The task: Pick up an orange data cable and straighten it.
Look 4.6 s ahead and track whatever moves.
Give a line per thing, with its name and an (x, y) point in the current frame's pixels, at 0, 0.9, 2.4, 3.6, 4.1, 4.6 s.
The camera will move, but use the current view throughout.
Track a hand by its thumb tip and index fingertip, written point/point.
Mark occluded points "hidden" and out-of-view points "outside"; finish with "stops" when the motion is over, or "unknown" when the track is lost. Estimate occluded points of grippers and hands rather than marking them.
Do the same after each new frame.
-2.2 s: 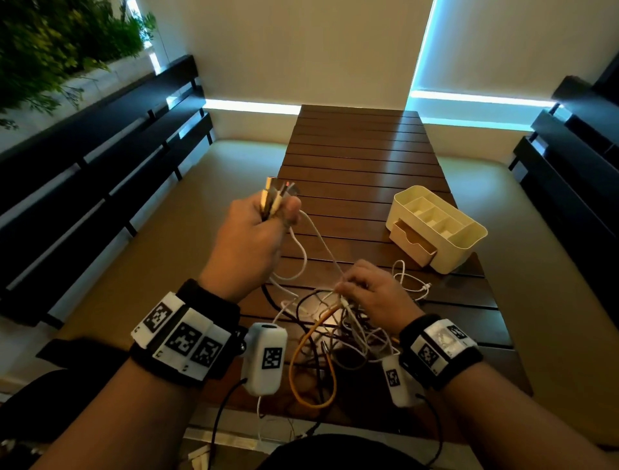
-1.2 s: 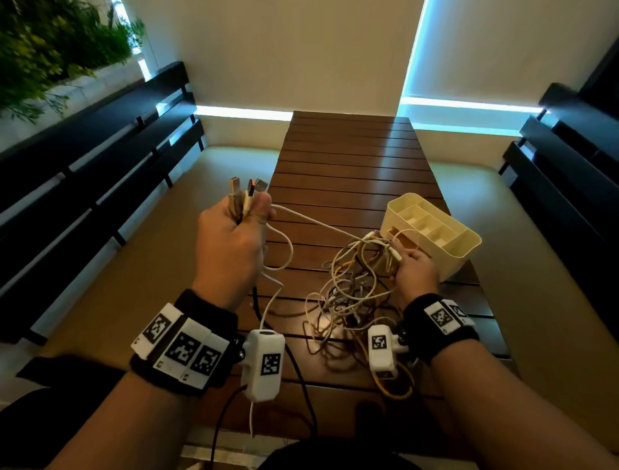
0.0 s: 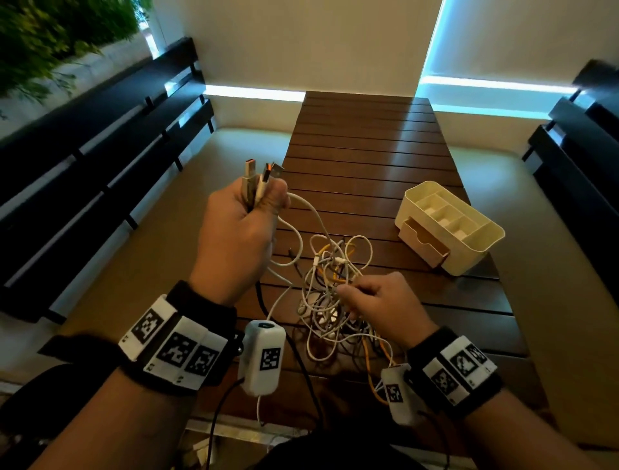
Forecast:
bunch of data cables with USB plugs: (259, 187) (249, 222) (270, 241) (268, 234) (269, 255) (238, 227)
tangle of white, black and orange cables: (334, 296) (342, 311) (352, 305) (343, 311) (346, 323) (329, 272)
left hand: (280, 181)/(286, 207) (277, 218)/(279, 248) (282, 239)/(290, 254) (286, 232)/(295, 258) (279, 252)/(284, 276) (256, 218)/(263, 247)
right hand: (339, 284)/(340, 297) (364, 242)/(353, 256) (354, 237)/(346, 242) (341, 259)/(335, 247) (364, 273)/(356, 271) (408, 224)/(400, 234)

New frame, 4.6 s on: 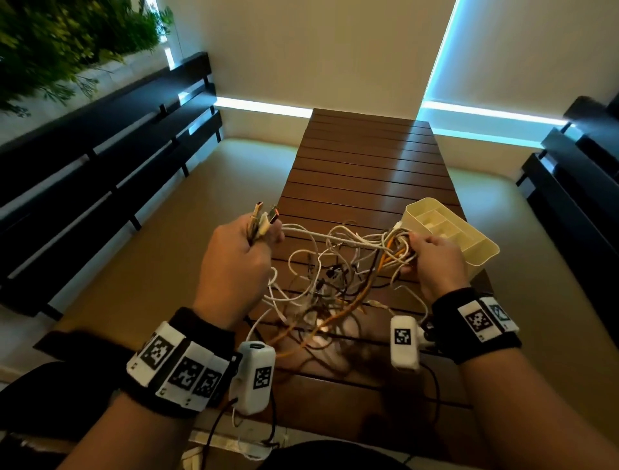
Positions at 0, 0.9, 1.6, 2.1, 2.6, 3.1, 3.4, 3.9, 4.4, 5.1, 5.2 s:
bunch of data cables with USB plugs: (260, 224) (340, 269) (334, 269) (284, 250) (310, 240) (280, 231) (308, 238) (287, 245) (286, 240) (168, 234) (155, 235)
tangle of white, black and orange cables: (334, 276) (355, 274) (352, 293) (324, 292) (325, 316) (326, 308) (333, 320) (348, 279) (358, 318) (374, 318) (376, 319)
left hand: (277, 217)/(281, 243) (365, 279)/(350, 289) (348, 274)/(340, 290) (300, 256)/(293, 277) (328, 251)/(318, 270) (303, 239)/(304, 250) (328, 247)/(316, 265) (305, 249)/(310, 266) (305, 241)/(298, 255) (188, 227)/(202, 239) (177, 230)/(191, 240)
right hand: (411, 234)/(403, 243) (381, 247)/(376, 252) (356, 280)/(361, 256) (417, 260)/(415, 256) (327, 298)/(334, 260) (367, 274)/(376, 271) (347, 270)/(346, 241) (388, 224)/(380, 222) (378, 271)/(378, 283) (397, 275)/(397, 274) (403, 263)/(405, 264)

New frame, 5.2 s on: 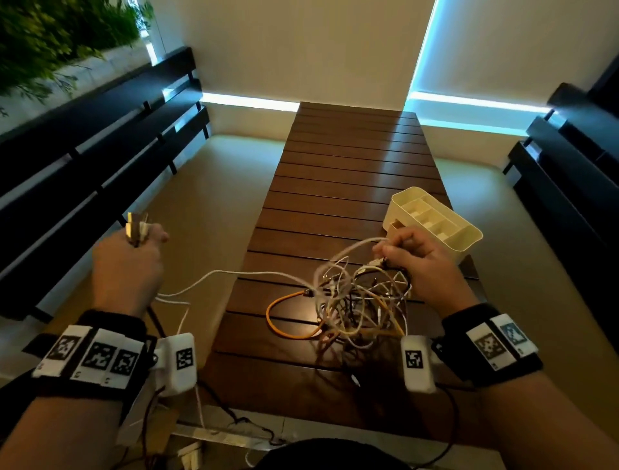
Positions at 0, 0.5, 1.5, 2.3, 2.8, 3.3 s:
bunch of data cables with USB plugs: (136, 230) (246, 227) (370, 293) (396, 271) (294, 217) (281, 217)
tangle of white, black and orange cables: (356, 302) (351, 328) (367, 356) stops
left hand: (159, 224)/(173, 233) (266, 223)/(275, 236) (395, 307)/(376, 321) (414, 286)/(425, 293) (311, 214)/(330, 226) (298, 213)/(319, 229)
right hand: (384, 249)/(385, 250) (368, 238)/(371, 233) (393, 316)/(387, 312) (370, 367)/(362, 330) (386, 382)/(385, 373) (341, 365)/(347, 328)

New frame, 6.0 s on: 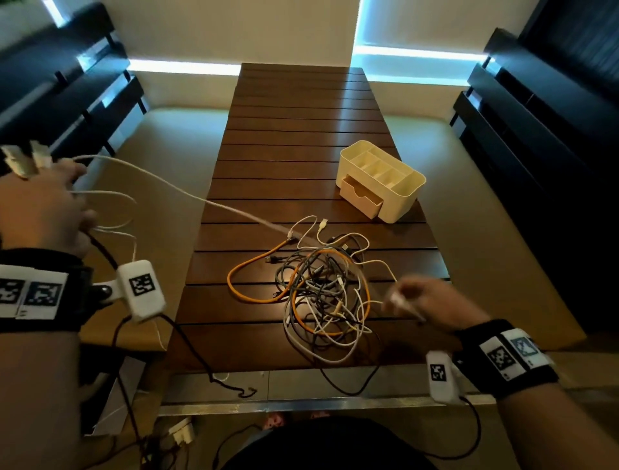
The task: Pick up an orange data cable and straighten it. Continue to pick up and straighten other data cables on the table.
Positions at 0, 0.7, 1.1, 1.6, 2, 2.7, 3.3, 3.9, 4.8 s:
bunch of data cables with USB plugs: (29, 163) (254, 217) (225, 221) (220, 226) (229, 234) (243, 210) (236, 208) (237, 193) (249, 201)
cream-white data cable: (322, 227) (322, 227) (322, 227) (322, 227) (322, 227) (322, 227) (322, 226) (315, 178) (270, 222)
left hand: (68, 167)/(75, 175) (275, 227)/(279, 245) (245, 227)/(252, 247) (241, 231)/(249, 247) (232, 234)/(258, 245) (263, 210)/(252, 229) (249, 206)/(253, 221) (249, 190)/(249, 199) (262, 199)/(274, 206)
right hand: (400, 302)/(387, 296) (312, 289)/(302, 291) (325, 300)/(317, 293) (287, 355)/(268, 353) (280, 232)/(272, 224) (323, 187)/(319, 190) (319, 245)/(319, 243) (316, 187)/(314, 188) (278, 242)/(271, 237)

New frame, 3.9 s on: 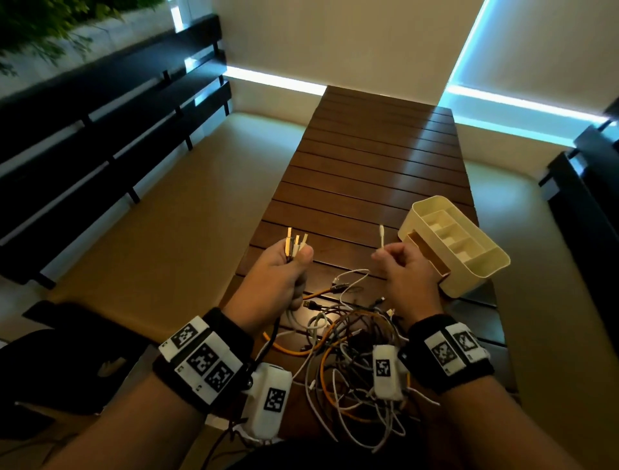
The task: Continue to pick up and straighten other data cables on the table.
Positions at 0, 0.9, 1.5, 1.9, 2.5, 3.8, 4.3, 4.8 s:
bunch of data cables with USB plugs: (294, 247) (307, 271) (328, 295) (317, 289) (326, 291) (328, 289) (330, 293) (291, 257)
cream-white data cable: (382, 240) (323, 299) (341, 301) (343, 304) (336, 295) (337, 296) (340, 297) (312, 311)
left hand: (308, 246)/(305, 256) (322, 275)/(333, 282) (351, 302)/(347, 305) (331, 292)/(339, 301) (339, 295)/(342, 314) (342, 299)/(347, 303) (345, 302)/(348, 303) (307, 257)/(318, 265)
right hand: (381, 250)/(379, 251) (327, 323)/(320, 314) (351, 291)/(344, 290) (358, 282)/(349, 285) (347, 287)/(342, 276) (358, 281)/(327, 256) (364, 278)/(327, 254) (322, 324)/(313, 320)

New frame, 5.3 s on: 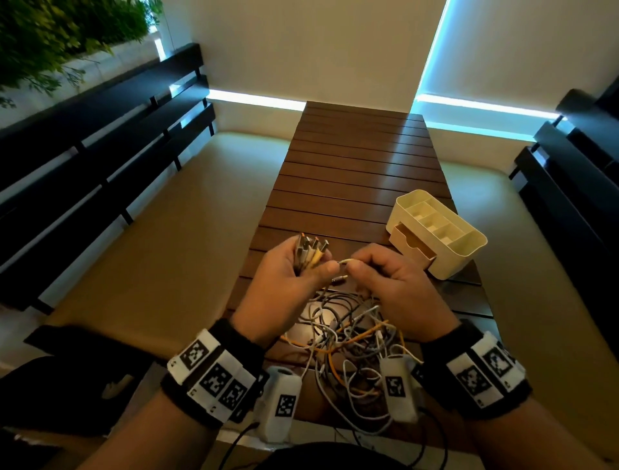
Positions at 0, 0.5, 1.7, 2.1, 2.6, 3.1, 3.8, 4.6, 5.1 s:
bunch of data cables with USB plugs: (309, 254) (319, 263) (329, 261) (309, 242) (262, 221) (291, 253) (274, 250) (259, 252) (316, 277)
cream-white data cable: (343, 262) (347, 264) (359, 260) (354, 245) (359, 229) (330, 246) (321, 275) (325, 262) (336, 280)
left hand: (337, 264)/(325, 263) (341, 273)/(327, 286) (355, 270)/(338, 285) (335, 248)/(329, 266) (287, 222)/(282, 244) (315, 258)/(297, 276) (299, 251)/(284, 274) (287, 254)/(264, 275) (341, 288)/(328, 295)
right hand: (352, 262)/(345, 274) (353, 264)/(349, 271) (356, 259)/(351, 259) (348, 272)/(350, 274) (422, 226)/(420, 234) (348, 287)/(337, 250) (345, 284)/(342, 289) (364, 261)/(349, 269) (338, 278)/(331, 283)

